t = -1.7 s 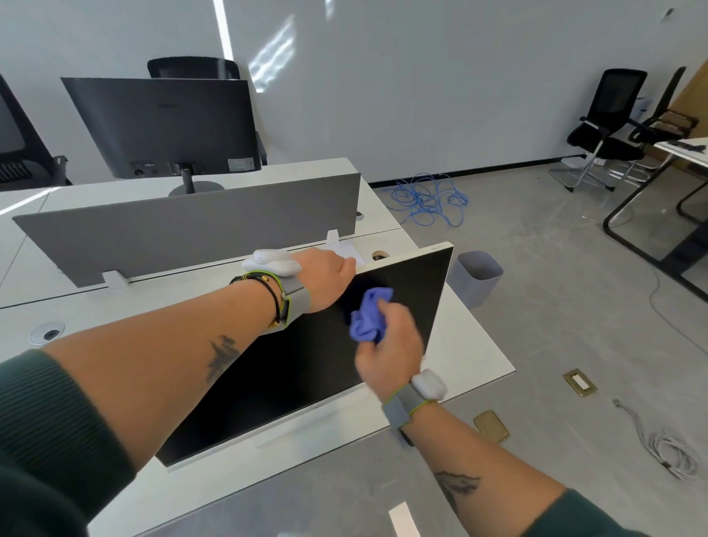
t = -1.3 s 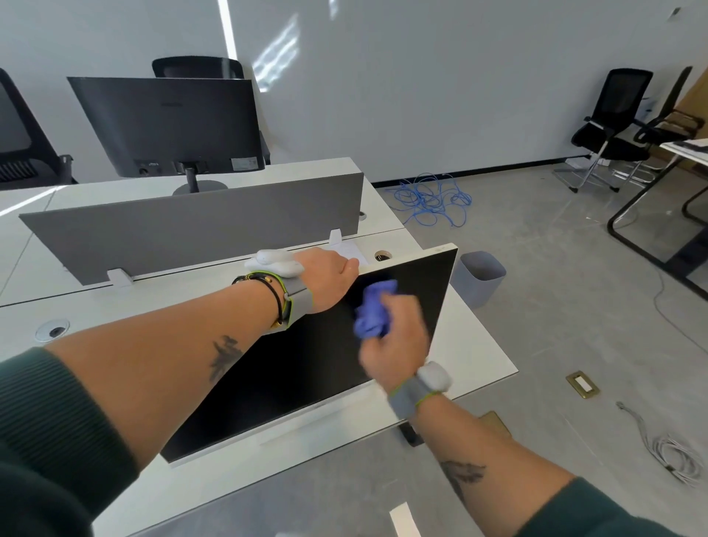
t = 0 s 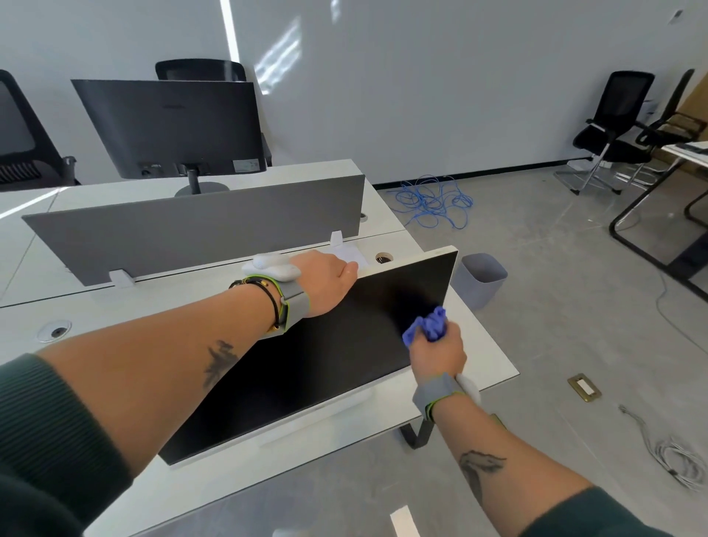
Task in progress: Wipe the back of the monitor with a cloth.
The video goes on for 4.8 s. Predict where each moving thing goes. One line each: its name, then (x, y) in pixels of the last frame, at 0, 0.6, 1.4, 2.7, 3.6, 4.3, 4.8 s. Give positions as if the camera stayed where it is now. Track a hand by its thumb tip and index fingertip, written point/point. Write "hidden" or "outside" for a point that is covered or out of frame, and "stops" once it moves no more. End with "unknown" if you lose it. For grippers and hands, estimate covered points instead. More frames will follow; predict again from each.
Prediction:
blue cloth: (426, 327) (389, 273) (425, 306) (393, 274) (402, 271) (378, 295) (354, 311)
left hand: (349, 258)/(334, 270) (344, 263)/(335, 262) (341, 265)/(342, 253) (343, 266)/(340, 259) (340, 270)/(342, 258) (342, 263)/(333, 268) (341, 265)/(333, 276)
right hand: (423, 329)/(431, 324) (388, 295)/(390, 254) (423, 312)/(418, 308) (397, 302)/(400, 259) (394, 303)/(412, 250) (373, 312)/(380, 292) (348, 327)/(355, 305)

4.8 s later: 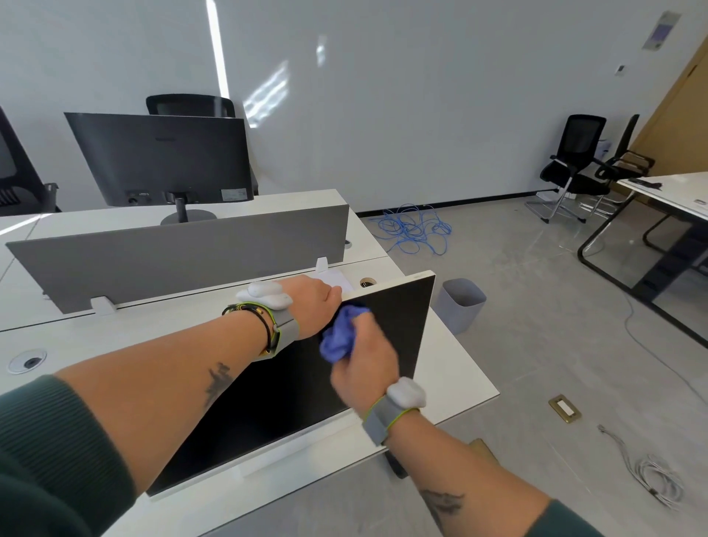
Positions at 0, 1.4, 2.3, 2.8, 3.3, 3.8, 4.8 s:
blue cloth: (342, 333) (328, 336) (357, 325) (400, 309) (399, 336) (377, 320) (388, 318)
left hand: (329, 289)/(321, 300) (338, 284)/(319, 306) (343, 320)/(323, 308) (341, 313)/(313, 308) (345, 285)/(318, 312) stops
right hand: (336, 348)/(342, 327) (330, 347)/(333, 330) (357, 342)/(359, 319) (398, 321)/(403, 311) (401, 341)/(403, 335) (378, 322)/(386, 320) (379, 319)/(390, 316)

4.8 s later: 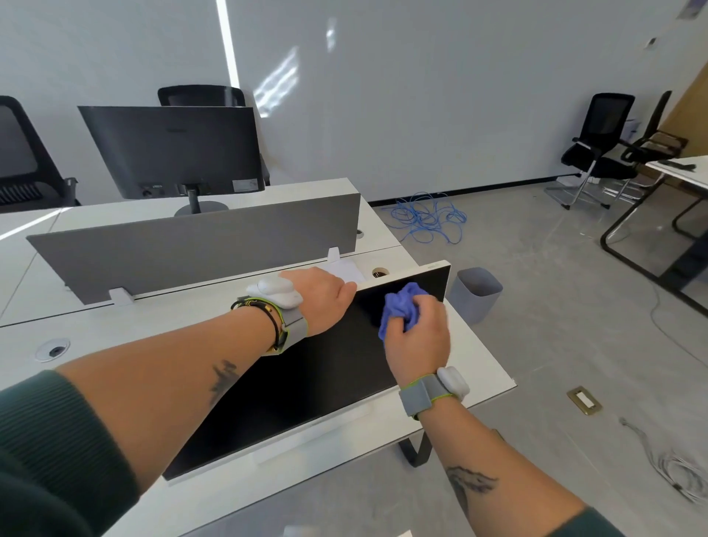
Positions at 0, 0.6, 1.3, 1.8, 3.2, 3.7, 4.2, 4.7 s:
blue cloth: (400, 308) (392, 311) (370, 321) (418, 306) (359, 327) (350, 323) (362, 329) (373, 312)
right hand: (391, 309)/(403, 306) (377, 317)/(394, 316) (365, 336)/(370, 324) (403, 313)/(417, 307) (358, 330)/(363, 319) (344, 330)/(352, 317) (361, 327)/(368, 320) (368, 307)/(380, 305)

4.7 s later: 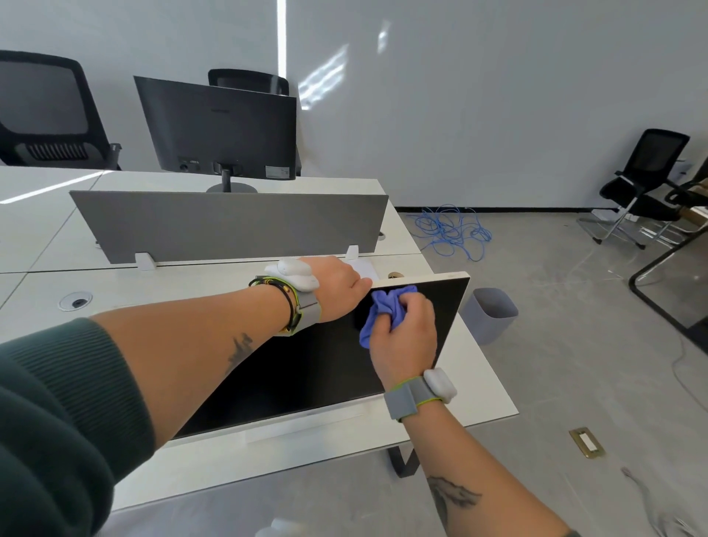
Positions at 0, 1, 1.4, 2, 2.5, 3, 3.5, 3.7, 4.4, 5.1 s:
blue cloth: (385, 312) (329, 347) (340, 333) (366, 323) (311, 336) (208, 355) (153, 390) (158, 396) (156, 406) (169, 410)
white-framed monitor: (314, 355) (303, 358) (300, 357) (309, 355) (308, 357) (273, 360) (262, 357) (263, 350) (279, 352) (278, 351)
left hand: (368, 271)/(338, 292) (357, 287)/(345, 295) (361, 279)/(338, 302) (363, 271)/(340, 298) (320, 280)/(295, 301) (190, 291)/(165, 312) (126, 404)/(145, 377) (138, 397)/(139, 396) (154, 399)/(157, 395) (145, 394)/(156, 396)
right hand: (381, 307)/(393, 306) (331, 343)/(343, 328) (335, 329)/(349, 320) (369, 325)/(380, 317) (308, 337)/(320, 328) (204, 355)/(217, 347) (153, 396)/(161, 383) (163, 397)/(173, 384) (162, 414)/(166, 398) (166, 414)/(179, 407)

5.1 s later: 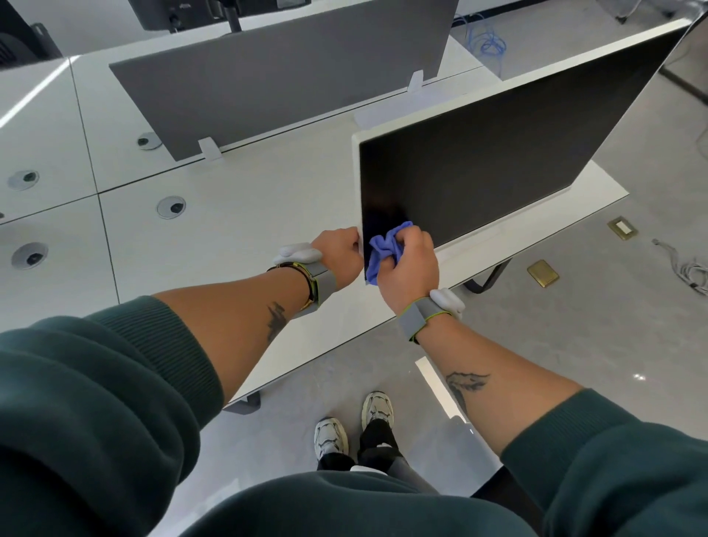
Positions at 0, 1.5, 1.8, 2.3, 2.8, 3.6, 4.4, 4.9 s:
blue cloth: (386, 248) (383, 267) (384, 273) (378, 282) (429, 256) (423, 255) (450, 228) (521, 195)
white-framed monitor: (500, 155) (481, 163) (482, 163) (485, 161) (483, 163) (484, 164) (485, 158) (437, 163)
left hand: (354, 243)/(356, 246) (357, 264)/(356, 266) (359, 265)/(355, 266) (360, 265)/(355, 266) (359, 267)/(354, 272) (358, 267)/(352, 273) (383, 304)/(376, 306) (478, 241)/(467, 248)
right hand: (385, 252)/(394, 243) (383, 271)/(389, 259) (386, 273)/(392, 262) (385, 274)/(386, 265) (445, 252)/(445, 252) (439, 253)/(442, 255) (471, 216)/(474, 214) (537, 176)/(546, 176)

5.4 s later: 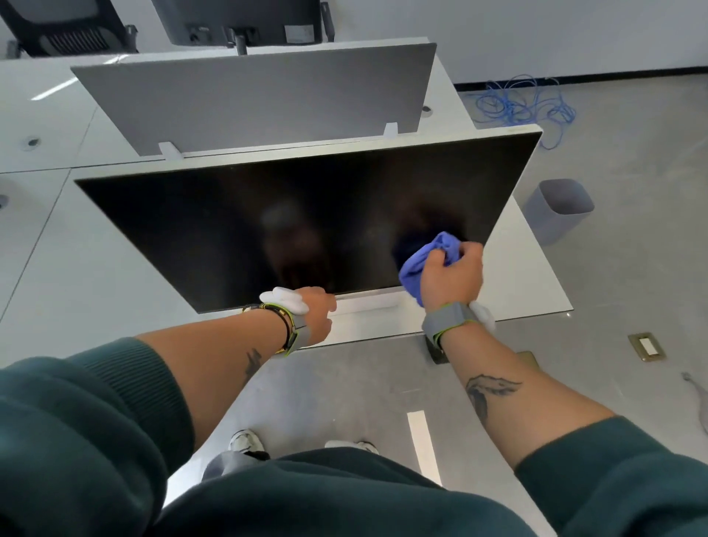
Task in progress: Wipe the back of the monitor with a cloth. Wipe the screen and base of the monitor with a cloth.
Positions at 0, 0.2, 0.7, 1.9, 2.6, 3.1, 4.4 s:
blue cloth: (427, 264) (391, 251) (410, 287) (397, 280) (319, 321) (316, 321) (156, 342)
white-framed monitor: (321, 221) (315, 220) (326, 226) (327, 217) (348, 210) stops
left hand: (329, 318)/(332, 310) (327, 319)/(330, 310) (313, 315)/(323, 309) (297, 307)/(317, 289) (246, 363)/(257, 318) (212, 376)/(234, 337) (117, 387)/(116, 349)
right hand: (443, 251)/(451, 248) (403, 248)/(405, 243) (417, 275)/(422, 269) (399, 269)/(403, 264) (324, 339)/(319, 322) (316, 339)/(315, 324) (153, 354)/(150, 331)

